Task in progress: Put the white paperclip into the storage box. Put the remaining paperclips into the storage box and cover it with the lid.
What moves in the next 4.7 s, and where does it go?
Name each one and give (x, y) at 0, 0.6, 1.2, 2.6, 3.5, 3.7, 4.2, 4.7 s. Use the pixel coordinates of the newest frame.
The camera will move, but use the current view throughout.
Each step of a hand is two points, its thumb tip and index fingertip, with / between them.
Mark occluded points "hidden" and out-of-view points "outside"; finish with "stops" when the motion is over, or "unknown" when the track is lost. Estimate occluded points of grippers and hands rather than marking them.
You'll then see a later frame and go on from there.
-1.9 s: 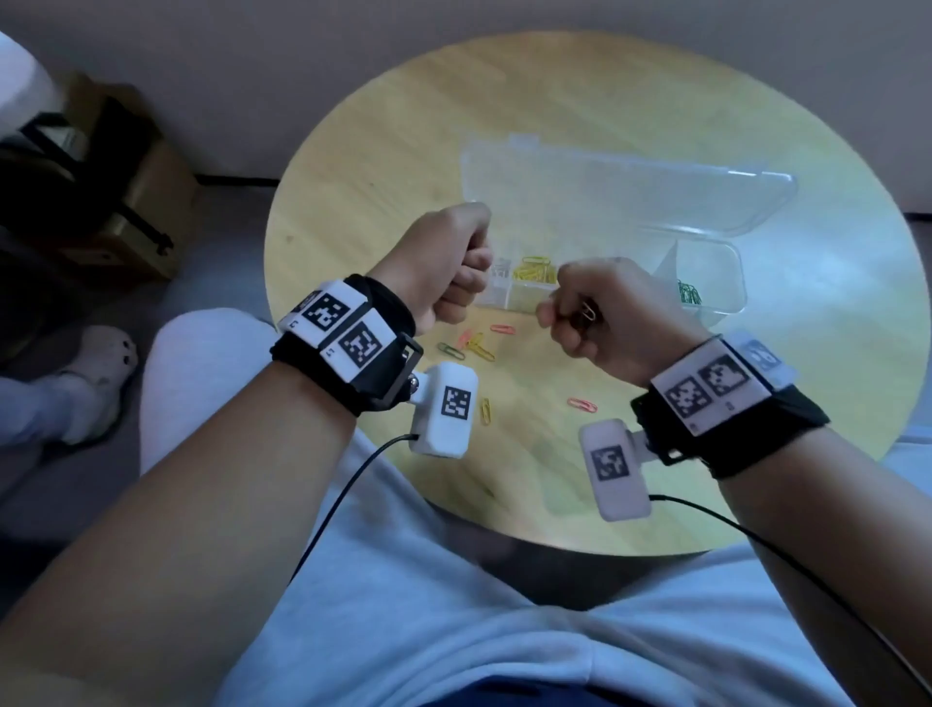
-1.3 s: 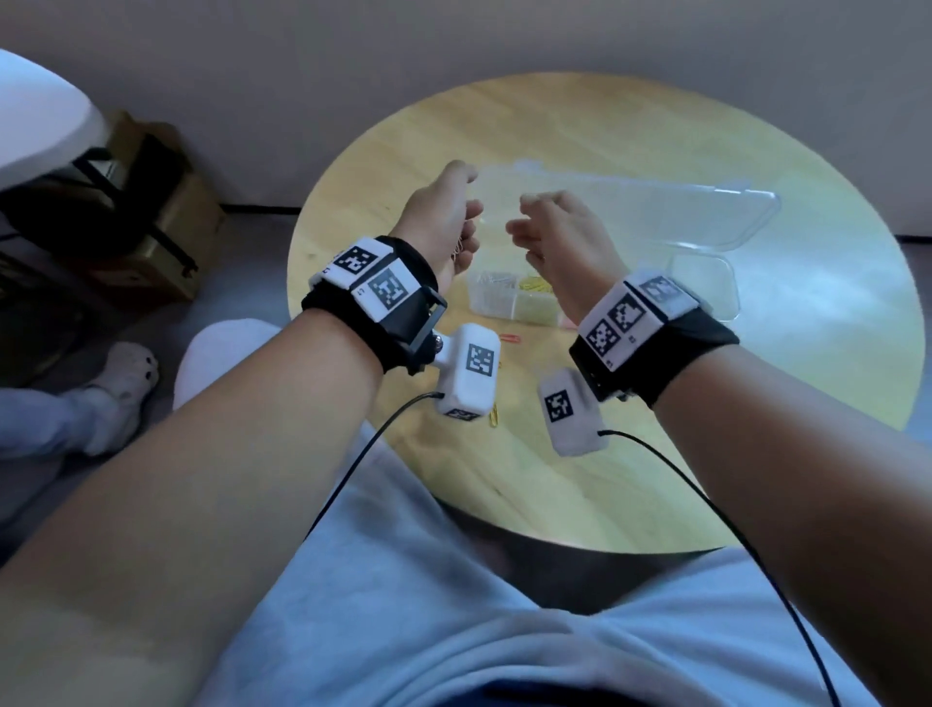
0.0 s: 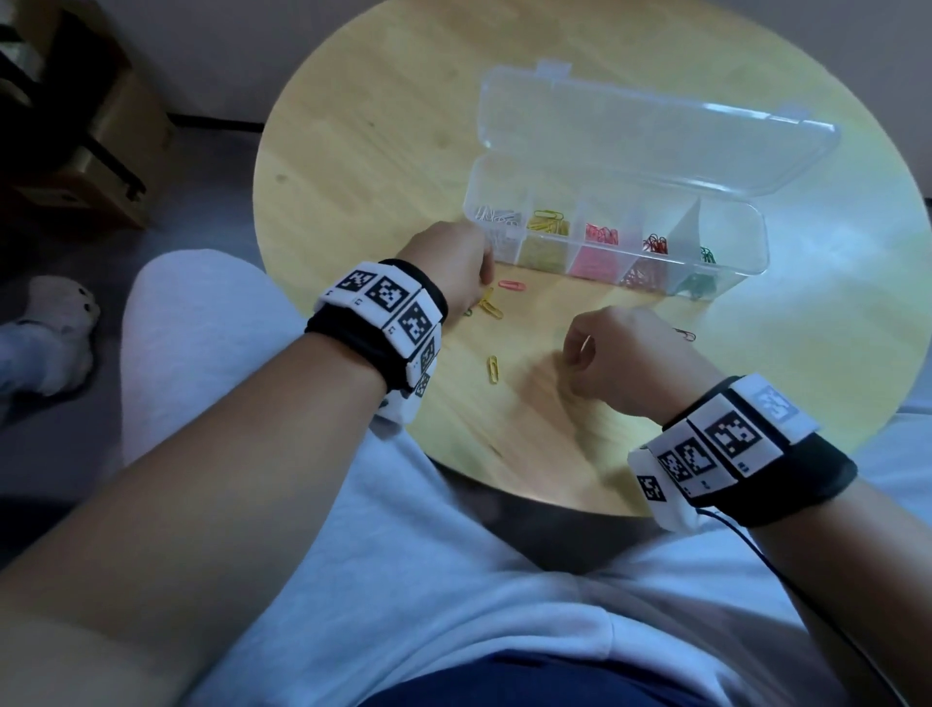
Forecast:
red paperclip: hidden hidden hidden (664, 338) (664, 338) (664, 338) (645, 346) hidden
left hand: (474, 284)/(491, 282) (480, 262)/(491, 274) (479, 251)/(489, 280) (597, 193)/(590, 198) (508, 246)/(495, 206) (482, 247)/(477, 231) (482, 325)/(509, 322) (499, 340)/(503, 329)
right hand: (572, 371)/(567, 363) (623, 367)/(607, 348) (506, 288)/(518, 287) (710, 123)/(683, 164) (650, 347)/(648, 324) (661, 349)/(645, 332) (655, 345)/(638, 345) (640, 351)/(639, 357)

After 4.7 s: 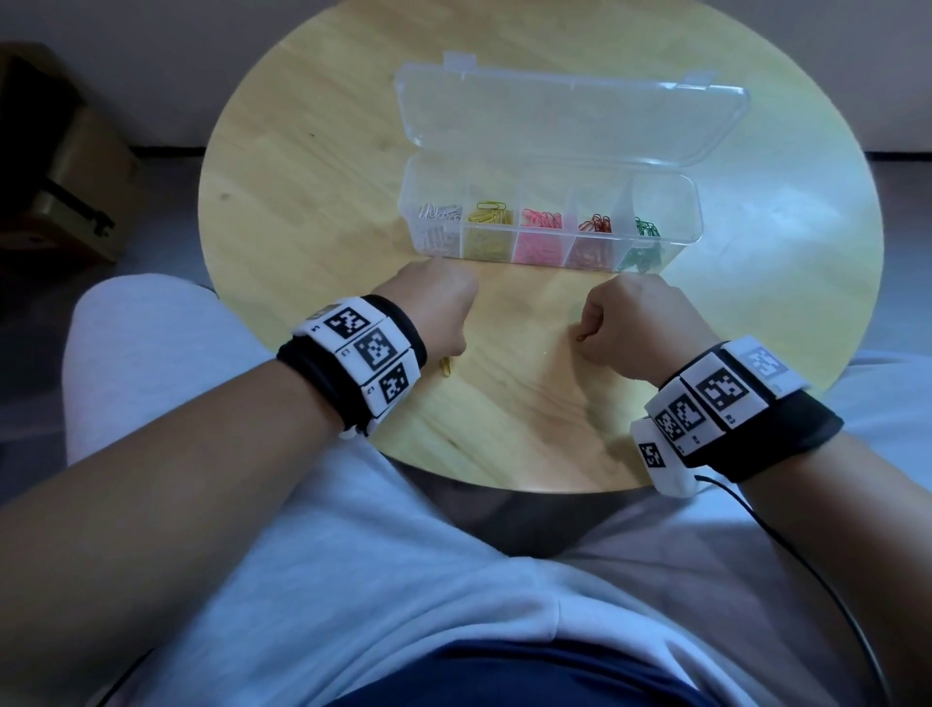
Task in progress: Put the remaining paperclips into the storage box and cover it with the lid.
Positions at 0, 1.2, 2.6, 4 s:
left hand: (451, 333)/(454, 322) (371, 242)/(405, 230) (426, 265)/(414, 278) (468, 302)/(447, 308)
right hand: (590, 330)/(590, 335) (605, 326)/(602, 329) (603, 329)/(600, 324) (600, 287)/(614, 275)

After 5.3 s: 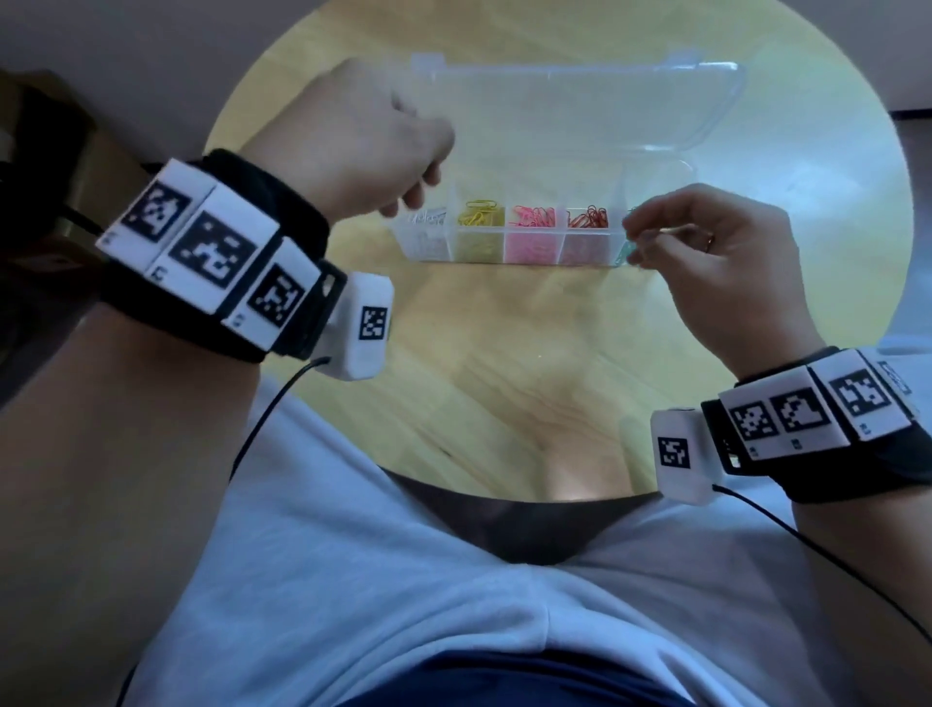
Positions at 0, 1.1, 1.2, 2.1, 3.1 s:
clear plastic box lid: (565, 108) (565, 108) (565, 108) (550, 141) (532, 179)
left hand: (439, 135)/(434, 181) (616, 260)/(633, 255) (678, 180)/(703, 170) (473, 117)/(454, 95) (452, 235)/(462, 193)
right hand: (647, 238)/(628, 225) (751, 231)/(726, 228) (751, 230)/(725, 228) (656, 76)/(681, 161) (638, 238)/(624, 188)

